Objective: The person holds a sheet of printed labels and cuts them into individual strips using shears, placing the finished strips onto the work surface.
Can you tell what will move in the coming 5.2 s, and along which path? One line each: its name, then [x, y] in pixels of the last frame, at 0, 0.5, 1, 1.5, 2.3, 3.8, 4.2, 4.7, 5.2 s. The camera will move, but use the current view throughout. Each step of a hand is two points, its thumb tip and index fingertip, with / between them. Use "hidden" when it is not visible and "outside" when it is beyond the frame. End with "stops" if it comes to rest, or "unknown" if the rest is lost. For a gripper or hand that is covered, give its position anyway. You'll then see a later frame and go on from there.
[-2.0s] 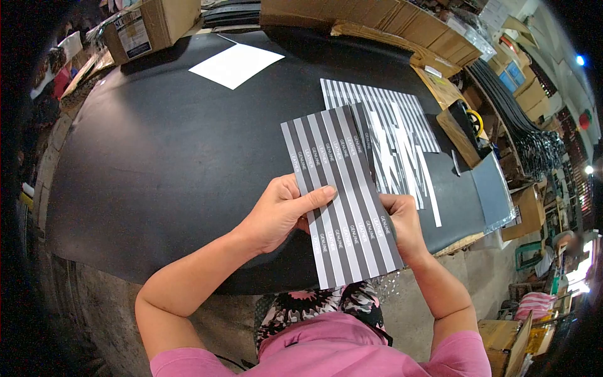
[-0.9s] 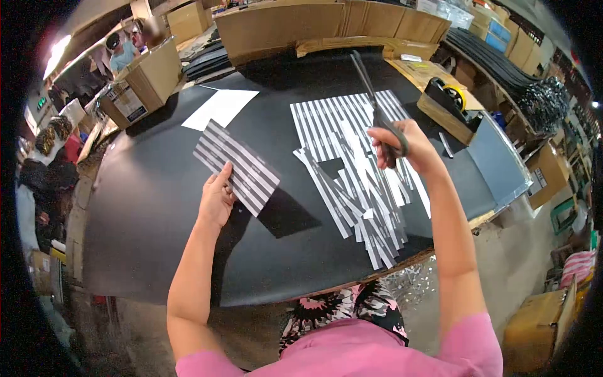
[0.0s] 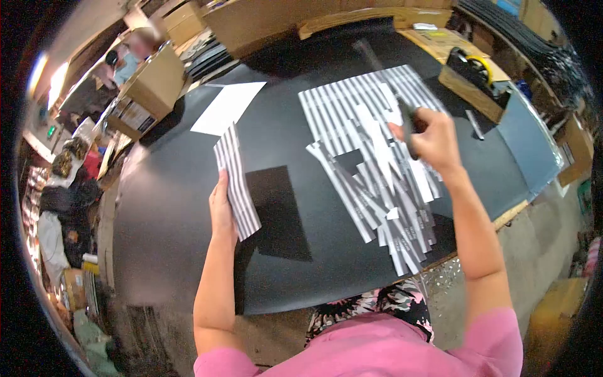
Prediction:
grey striped label sheet: [236, 184] [234, 172] [296, 124] [265, 146] [316, 198] [333, 214] stops
large dark shears: [399, 102] [383, 115] [406, 108] [420, 94] [406, 293] [391, 286] stops
thin label strip: [375, 66] [347, 84] [384, 52] [410, 44] hidden hidden hidden hidden hidden
left hand: [221, 169]/[237, 185] [223, 171]/[236, 171] [281, 137]/[286, 149] [249, 158]/[264, 161] [300, 204]/[308, 209] [323, 219]/[332, 213] stops
right hand: [394, 128]/[411, 130] [392, 137]/[402, 129] [396, 129]/[408, 143] [406, 107]/[412, 123] [386, 320]/[390, 311] [373, 316]/[383, 309] stops

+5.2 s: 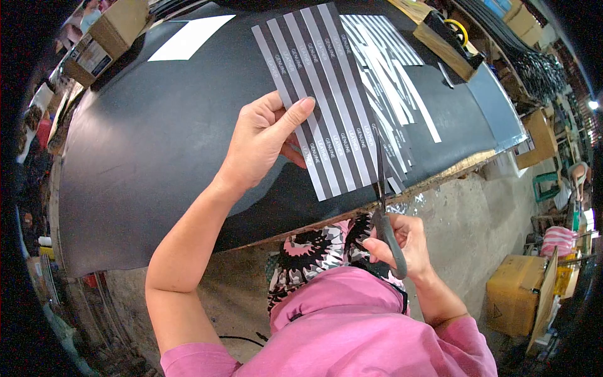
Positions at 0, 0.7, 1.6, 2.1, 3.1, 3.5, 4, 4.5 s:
grey striped label sheet: [319, 102] [318, 102] [320, 103] [323, 105] [344, 130] stops
large dark shears: [382, 205] [380, 205] [380, 209] [379, 207] [390, 187] stops
left hand: [310, 101]/[316, 106] [308, 101]/[316, 107] [309, 102]/[316, 110] [311, 104]/[319, 111] [337, 131]/[342, 140] stops
right hand: [362, 244]/[372, 240] [363, 239]/[376, 245] [365, 236]/[372, 248] [366, 237]/[375, 249] [369, 228]/[374, 230] [369, 225]/[371, 227] [368, 225]/[374, 232] [368, 224]/[375, 236]

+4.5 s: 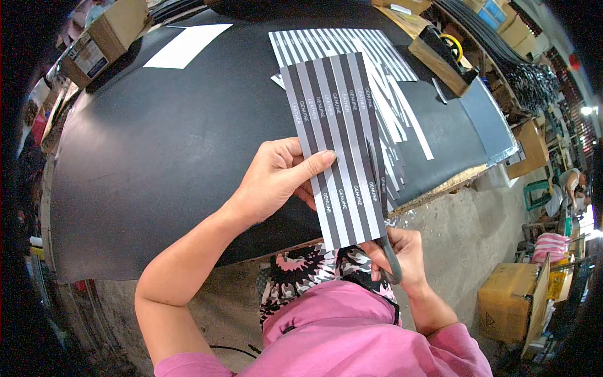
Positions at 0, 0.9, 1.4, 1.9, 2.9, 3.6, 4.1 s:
grey striped label sheet: [337, 151] [338, 153] [332, 178] [336, 180] [325, 181] [340, 194] [343, 196]
large dark shears: [380, 205] [380, 205] [375, 216] [364, 231] [363, 218] [380, 216] [382, 212]
left hand: [332, 153]/[338, 161] [332, 155]/[337, 163] [331, 152]/[333, 161] [333, 160]/[331, 156] [321, 158]/[311, 171] [339, 174]/[342, 181] [342, 175]/[344, 186]
right hand: [361, 243]/[368, 254] [363, 243]/[372, 255] [362, 261]/[368, 261] [365, 257]/[375, 252] [362, 262]/[364, 257] [360, 258]/[362, 246] [361, 256]/[363, 243]

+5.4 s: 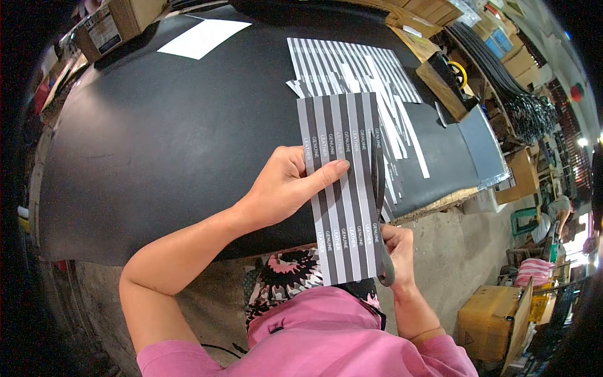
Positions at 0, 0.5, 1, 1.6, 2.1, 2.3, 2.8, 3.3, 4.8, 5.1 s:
grey striped label sheet: [343, 187] [342, 188] [343, 188] [342, 186] [333, 164] [328, 149] [319, 139] [317, 137] [299, 116] [301, 118]
large dark shears: [378, 205] [377, 204] [376, 198] [373, 189] [367, 147] [359, 131] [345, 115] [342, 113] [357, 228] [355, 225]
left hand: [342, 169]/[343, 175] [340, 168]/[343, 174] [342, 166]/[346, 174] [341, 163]/[345, 171] [328, 135]/[333, 148] [317, 119]/[323, 133] [308, 114]/[313, 120] [304, 112]/[310, 118] [295, 93]/[293, 111] [300, 96]/[298, 114]
right hand: [355, 249]/[360, 243] [353, 245]/[359, 243] [355, 245]/[358, 243] [355, 241]/[358, 242] [350, 190]/[350, 192] [340, 172]/[342, 176] [330, 161]/[332, 163] [329, 158]/[331, 165] [344, 275]/[354, 272] [343, 268]/[353, 267]

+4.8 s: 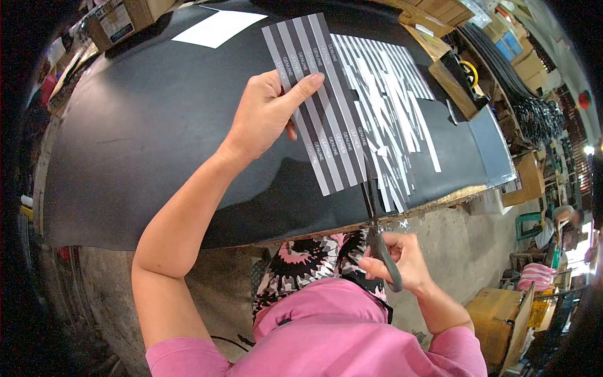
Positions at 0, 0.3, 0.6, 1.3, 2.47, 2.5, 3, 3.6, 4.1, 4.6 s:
grey striped label sheet: [321, 102] [324, 104] [324, 105] [323, 106] [324, 110] [323, 110] [324, 110] [349, 114] [342, 107] [342, 108]
large dark shears: [372, 217] [371, 214] [371, 212] [372, 212] [372, 214] [372, 214] [373, 214] [386, 183] [381, 172] [379, 172]
left hand: [319, 79]/[315, 98] [324, 82]/[320, 100] [325, 84]/[320, 103] [322, 85]/[320, 102] [325, 88]/[320, 106] [325, 88]/[320, 106] [326, 89]/[323, 106] [353, 123]/[349, 133] [346, 113]/[346, 124] [346, 114]/[345, 123]
right hand: [358, 263]/[367, 262] [357, 256]/[367, 256] [357, 254]/[366, 254] [357, 252]/[367, 253] [360, 245]/[377, 259] [360, 245]/[377, 259] [361, 244]/[377, 259] [367, 226]/[370, 231] [367, 216]/[378, 228] [366, 215]/[377, 228]

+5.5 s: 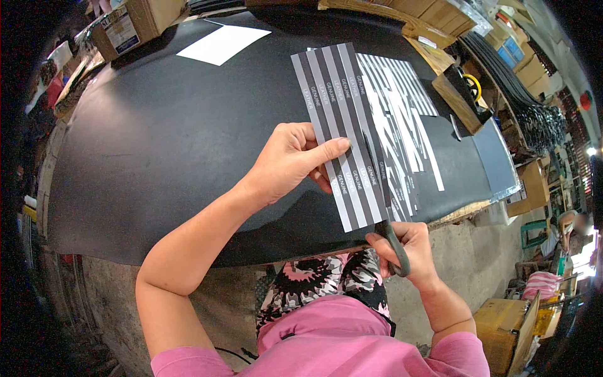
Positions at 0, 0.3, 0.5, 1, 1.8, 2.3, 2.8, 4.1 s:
grey striped label sheet: [343, 136] [342, 136] [341, 137] [340, 141] [353, 161] [355, 159] hidden [353, 159]
large dark shears: [381, 198] [381, 197] [380, 198] [378, 194] [380, 189] [384, 181] [383, 177] [379, 172]
right hand: [369, 236]/[380, 255] [368, 235]/[380, 252] [368, 235]/[378, 252] [367, 237]/[378, 253] [373, 235]/[372, 239] [367, 229]/[371, 228] stops

